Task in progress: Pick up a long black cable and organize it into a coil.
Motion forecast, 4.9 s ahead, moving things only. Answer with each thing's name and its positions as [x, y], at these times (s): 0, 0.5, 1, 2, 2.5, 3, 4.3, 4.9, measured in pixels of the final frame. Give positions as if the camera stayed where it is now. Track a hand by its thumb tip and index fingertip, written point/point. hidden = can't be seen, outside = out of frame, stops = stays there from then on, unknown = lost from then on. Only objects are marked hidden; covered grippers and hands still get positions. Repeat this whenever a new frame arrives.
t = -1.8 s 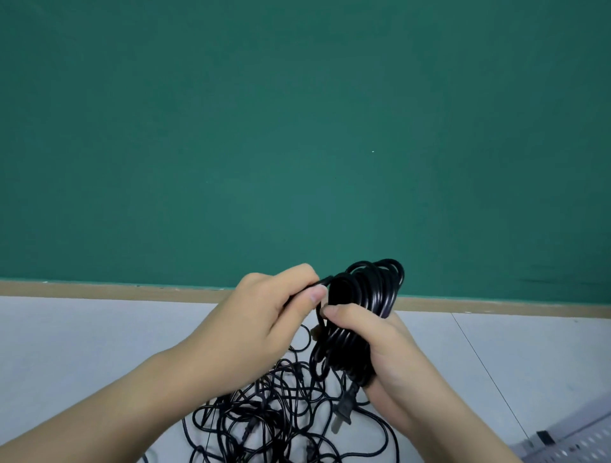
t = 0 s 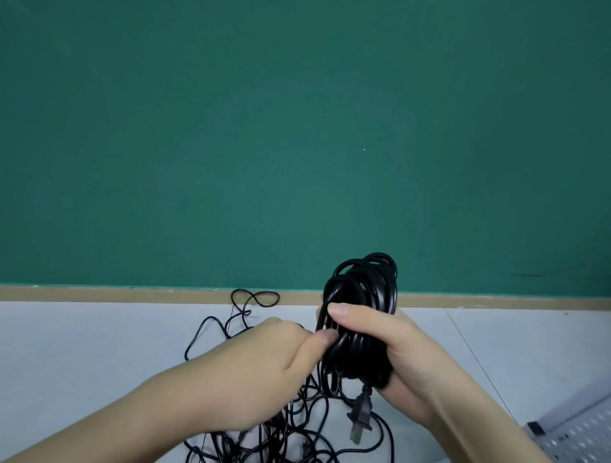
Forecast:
long black power cable: [359, 320] [352, 315] [420, 290] [333, 322] [375, 293] [418, 286] [388, 294] [359, 303]
left hand: [341, 321]/[293, 362] [332, 336]/[306, 356] [300, 284]/[268, 319] [302, 253]/[275, 310] [283, 270]/[259, 305] [278, 278]/[263, 297] [305, 311]/[279, 333] [322, 305]/[320, 282]
right hand: [324, 321]/[323, 326] [315, 322]/[330, 330] [404, 270]/[400, 271] [302, 329]/[278, 320] [340, 286]/[338, 285] [398, 257]/[403, 267] [363, 293]/[336, 286] [338, 288]/[325, 299]

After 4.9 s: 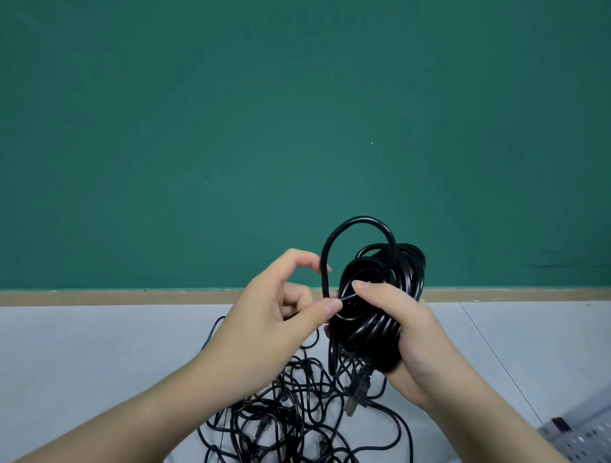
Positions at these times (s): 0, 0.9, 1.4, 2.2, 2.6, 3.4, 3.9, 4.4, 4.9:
long black power cable: [374, 301] [375, 307] [378, 313] [402, 308] [359, 325] [358, 336] [385, 319] [397, 313] [374, 327]
left hand: [336, 304]/[334, 280] [337, 296]/[305, 331] [357, 308]/[328, 342] [297, 304]/[237, 308] [321, 281]/[291, 308] [325, 292]/[296, 312] [318, 294]/[337, 301] [305, 276]/[296, 316] [354, 334]/[336, 370]
right hand: [352, 285]/[339, 297] [343, 289]/[331, 299] [333, 302]/[331, 310] [385, 318]/[356, 300] [338, 329]/[308, 321] [336, 329]/[300, 319] [354, 316]/[339, 319] [354, 302]/[356, 303] [339, 324]/[334, 334]

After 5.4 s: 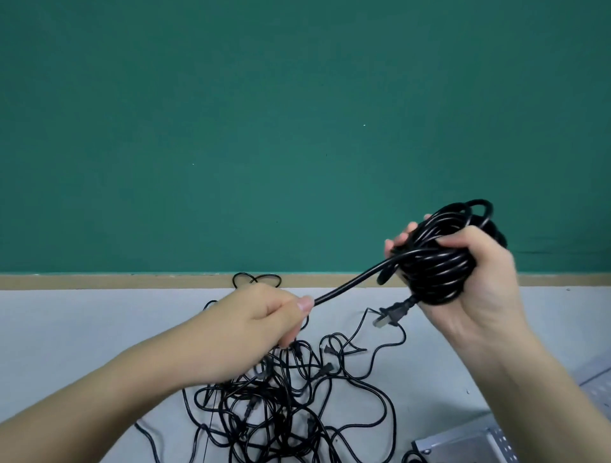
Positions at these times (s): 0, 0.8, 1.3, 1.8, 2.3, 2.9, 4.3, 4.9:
long black power cable: [441, 256] [355, 302] [337, 309] [384, 278] [392, 281] [372, 290] [333, 313] [389, 285]
left hand: [314, 299]/[285, 342] [302, 261]/[261, 294] [296, 263]/[297, 302] [279, 256]/[297, 283] [303, 272]/[334, 262] [334, 319]/[349, 342] [315, 275]/[305, 302] [283, 250]/[282, 278]
right hand: [428, 238]/[421, 226] [331, 312]/[320, 295] [301, 310]/[296, 301] [345, 288]/[351, 278] [362, 267]/[359, 271] [337, 293]/[355, 299] [302, 315]/[292, 301] [362, 284]/[344, 273]

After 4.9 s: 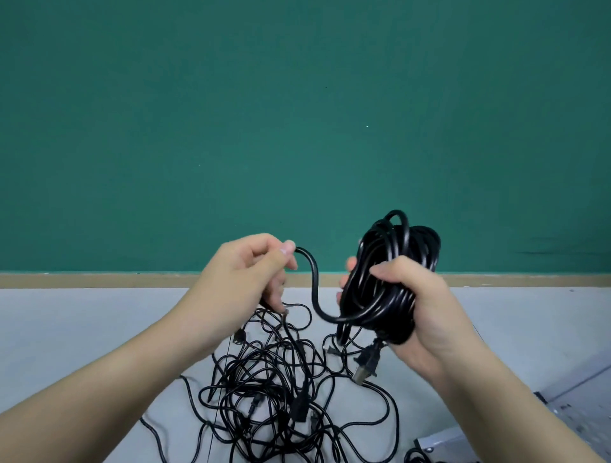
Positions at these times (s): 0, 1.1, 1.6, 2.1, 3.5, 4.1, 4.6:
long black power cable: [391, 280] [371, 286] [360, 292] [359, 299] [272, 389] [354, 319] [327, 344]
left hand: [289, 247]/[287, 274] [339, 313]/[337, 319] [288, 261]/[303, 273] [331, 281]/[330, 294] [311, 320]/[270, 328] [298, 318]/[290, 339] [306, 365]/[269, 370]
right hand: [366, 278]/[348, 268] [338, 269]/[343, 290] [327, 288]/[333, 293] [343, 274]/[322, 276] [253, 443]/[273, 409] [323, 325]/[335, 325] [304, 367]/[318, 333]

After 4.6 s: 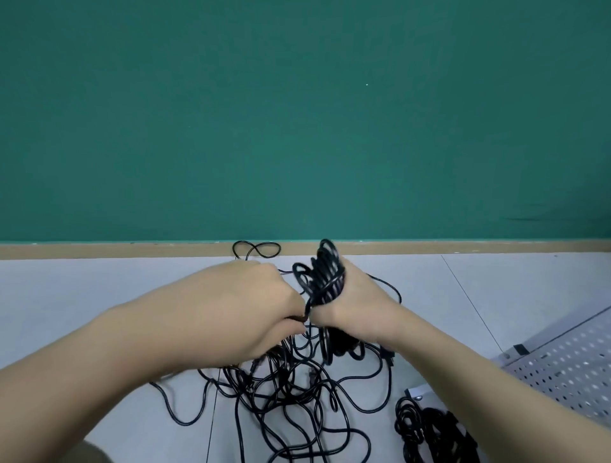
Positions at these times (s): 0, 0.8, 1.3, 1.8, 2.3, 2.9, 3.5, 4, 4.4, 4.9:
long black power cable: [329, 298] [251, 356] [337, 271] [338, 267] [349, 265] [345, 271] [341, 309] [249, 400] [297, 313] [347, 271]
left hand: [311, 317]/[275, 322] [290, 309]/[257, 315] [288, 263]/[276, 288] [310, 247]/[290, 282] [314, 272]/[289, 296] [327, 320]/[298, 334] [318, 325]/[294, 351] [307, 411]/[281, 369] [285, 270]/[289, 276] [331, 253]/[313, 286]
right hand: [307, 320]/[319, 290] [240, 392]/[251, 368] [302, 275]/[303, 281] [304, 271]/[309, 268] [325, 274]/[312, 266] [318, 284]/[327, 277] [324, 332]/[319, 317] [239, 449]/[233, 390] [259, 349]/[277, 342] [335, 255]/[293, 257]

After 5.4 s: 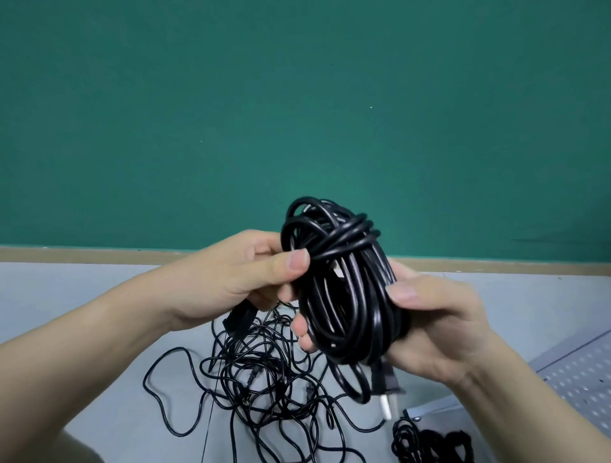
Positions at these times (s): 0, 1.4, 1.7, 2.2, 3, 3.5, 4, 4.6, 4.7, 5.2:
long black power cable: [344, 283] [318, 256] [315, 264] [314, 269] [321, 283] [307, 285] [313, 279] [362, 262] [368, 256] [358, 247]
left hand: [313, 253]/[301, 287] [342, 255]/[329, 283] [345, 272]/[329, 286] [342, 268]/[334, 284] [341, 259]/[326, 287] [315, 273]/[315, 292] [347, 254]/[324, 277] [316, 259]/[317, 290] [313, 257]/[325, 284] [328, 255]/[318, 265]
right hand: [364, 294]/[296, 260] [291, 299]/[314, 250] [284, 322]/[306, 250] [288, 319]/[293, 291] [306, 293]/[286, 286] [291, 308]/[260, 289] [294, 297]/[291, 285] [336, 268]/[331, 260] [341, 261]/[334, 256] [341, 242]/[312, 248]

